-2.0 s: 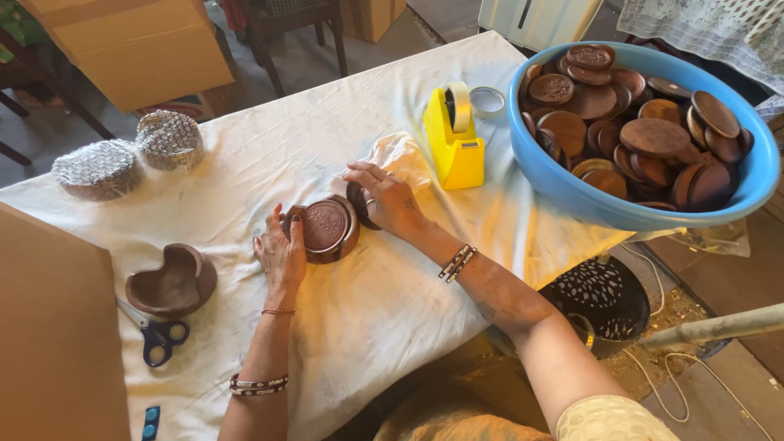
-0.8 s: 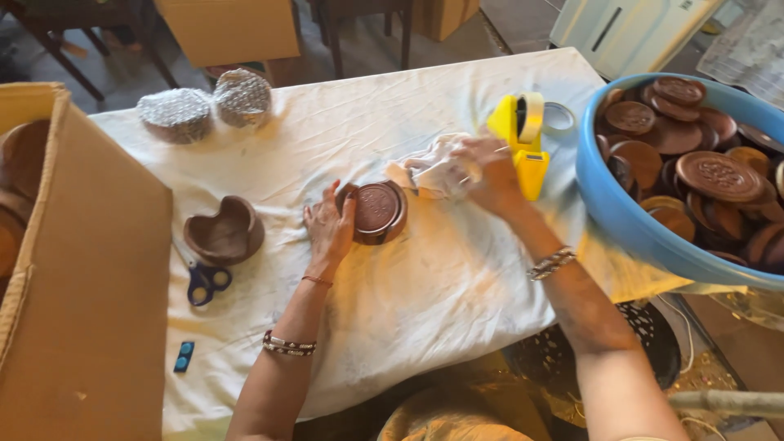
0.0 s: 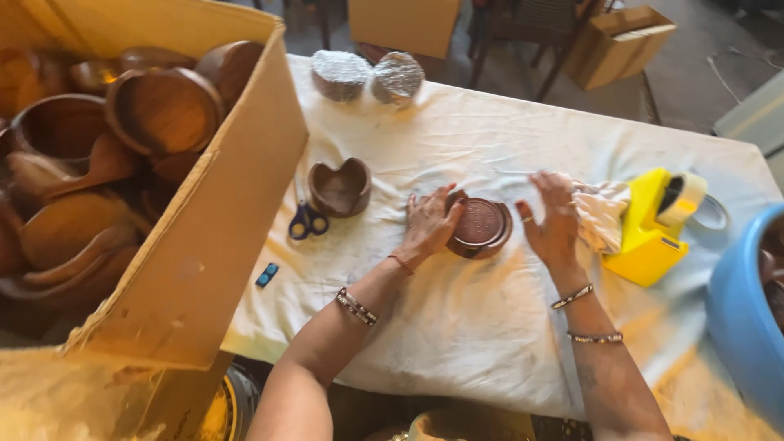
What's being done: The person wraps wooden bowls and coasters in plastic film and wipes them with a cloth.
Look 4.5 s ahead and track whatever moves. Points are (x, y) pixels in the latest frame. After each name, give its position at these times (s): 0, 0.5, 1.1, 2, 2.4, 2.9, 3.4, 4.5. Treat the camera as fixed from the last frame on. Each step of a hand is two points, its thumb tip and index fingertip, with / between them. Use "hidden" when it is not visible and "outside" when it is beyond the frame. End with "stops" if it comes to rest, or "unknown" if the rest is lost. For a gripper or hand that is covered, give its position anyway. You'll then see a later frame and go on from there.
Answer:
wooden holder with carved coasters: (477, 227) (471, 224) (474, 212) (471, 213) (469, 211) (473, 212) (486, 213) (530, 200)
clear bubble wrap sheet: hidden hidden hidden outside outside outside (388, 208) (403, 183)
left hand: (461, 205)/(453, 184) (459, 200)/(454, 182) (456, 206)/(440, 181) outside outside outside (475, 257)/(478, 249) (453, 197)/(458, 194)
right hand: (520, 201)/(533, 177) (484, 214)/(484, 190) (515, 188)/(495, 180) (500, 192)/(494, 185) (498, 191)/(491, 184) (501, 192)/(494, 185) (505, 197)/(501, 188) (497, 218)/(519, 190)

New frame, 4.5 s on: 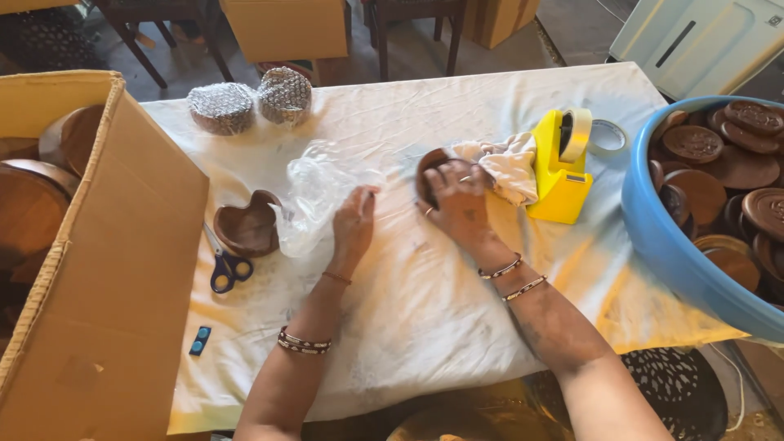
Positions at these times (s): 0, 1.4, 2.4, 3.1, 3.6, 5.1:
wooden holder with carved coasters: (439, 178) (460, 180) stops
clear bubble wrap sheet: (321, 196) (369, 205) (387, 202) (367, 218) (374, 247) (380, 235)
left hand: (371, 196)/(376, 190) (328, 195)/(312, 181) (381, 217)/(375, 185) (293, 193)/(270, 170) (355, 189)/(352, 168) (355, 204)/(352, 188)
right hand: (418, 202)/(429, 171) (396, 226)/(399, 215) (397, 219)/(404, 184) (401, 235)/(390, 199) (400, 261)/(383, 258) (394, 221)/(401, 220)

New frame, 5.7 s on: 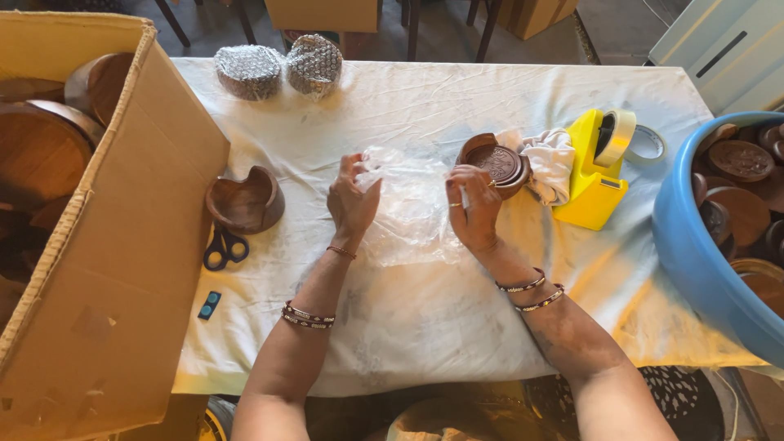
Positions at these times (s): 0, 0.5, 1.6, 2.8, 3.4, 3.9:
clear bubble wrap sheet: (408, 208) (400, 197) (381, 187) (382, 192) (378, 185) (379, 185)
left hand: (377, 173)/(361, 156) (326, 150)/(318, 147) (393, 196)/(381, 165) (359, 169)/(350, 149) (408, 214)/(401, 179) (381, 203)/(401, 180)
right hand: (451, 179)/(451, 179) (478, 164)/(487, 155) (410, 217)/(415, 195) (404, 240)/(403, 200) (462, 167)/(466, 152) (458, 194)/(481, 143)

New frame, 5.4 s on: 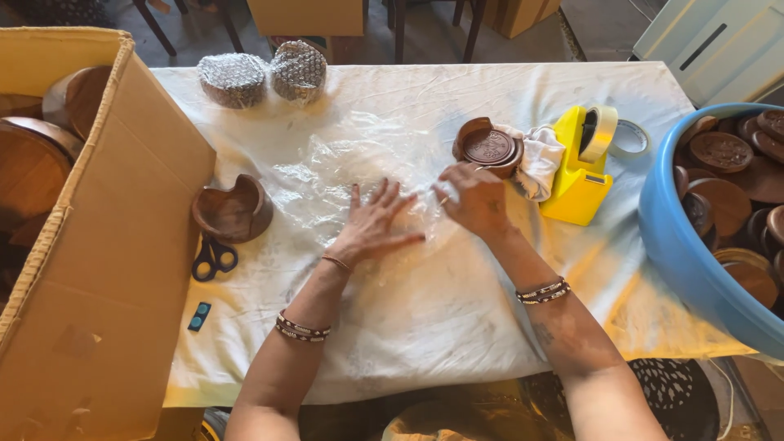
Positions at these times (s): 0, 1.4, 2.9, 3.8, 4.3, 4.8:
wooden holder with carved coasters: (488, 148) (423, 154) (462, 154) (404, 187) (397, 185) (400, 192)
clear bubble wrap sheet: (365, 184) (368, 197) (374, 192) (386, 196) (390, 206) (397, 194)
left hand: (424, 238)/(416, 193) (397, 194)/(397, 171) (421, 216)/(416, 193) (451, 286)/(464, 273) (414, 213)/(419, 204) (334, 187)/(294, 166)
right hand: (437, 188)/(443, 180) (448, 186)/(456, 171) (464, 162)/(489, 138) (418, 208)/(403, 181) (412, 221)/(398, 188) (399, 219)/(403, 181)

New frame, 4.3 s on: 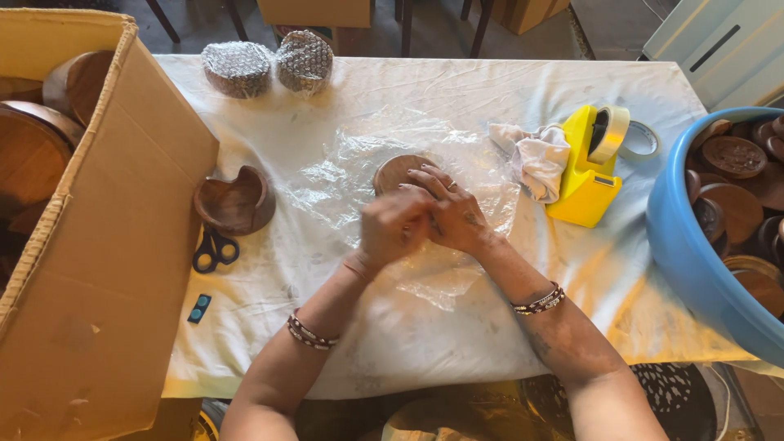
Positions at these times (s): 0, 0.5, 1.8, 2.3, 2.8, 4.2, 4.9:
clear bubble wrap sheet: (398, 202) (404, 189) (435, 200) (438, 194) (436, 197) (436, 209) (433, 185)
left hand: (423, 211)/(428, 201) (340, 180)/(300, 158) (405, 187)/(401, 147) (412, 200)/(413, 164) (407, 207)/(422, 178) (405, 205)/(420, 184) (417, 204)/(406, 150)
right hand: (420, 217)/(406, 184) (406, 216)/(411, 177) (419, 196)/(431, 153) (443, 178)/(444, 178) (452, 175)/(454, 173) (462, 336)/(423, 275) (426, 167)/(431, 167)

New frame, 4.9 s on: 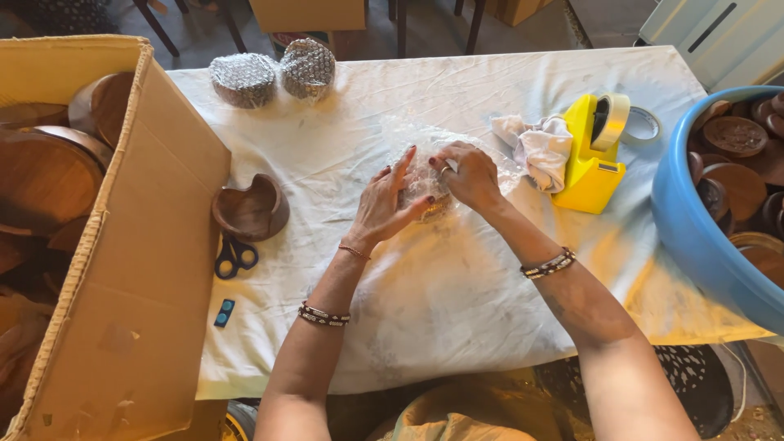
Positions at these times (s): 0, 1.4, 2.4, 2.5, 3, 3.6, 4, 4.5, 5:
clear bubble wrap sheet: (441, 178) (453, 166) (459, 173) (458, 176) (454, 177) (461, 176) (458, 177) (448, 179) (447, 178)
left hand: (427, 197)/(412, 145) (383, 138)/(367, 131) (408, 181)/(415, 162) (405, 185)/(415, 171) (403, 218)/(388, 187) (414, 176)/(413, 170) (417, 182)/(413, 148) (415, 195)/(397, 164) (423, 192)/(401, 165)
right hand: (432, 160)/(437, 160) (424, 185)/(416, 169) (420, 189)/(423, 173) (417, 189)/(430, 163) (417, 190)/(421, 170) (429, 192)/(424, 174) (429, 187)/(426, 180) (441, 185)/(442, 165) (510, 137)/(514, 151)

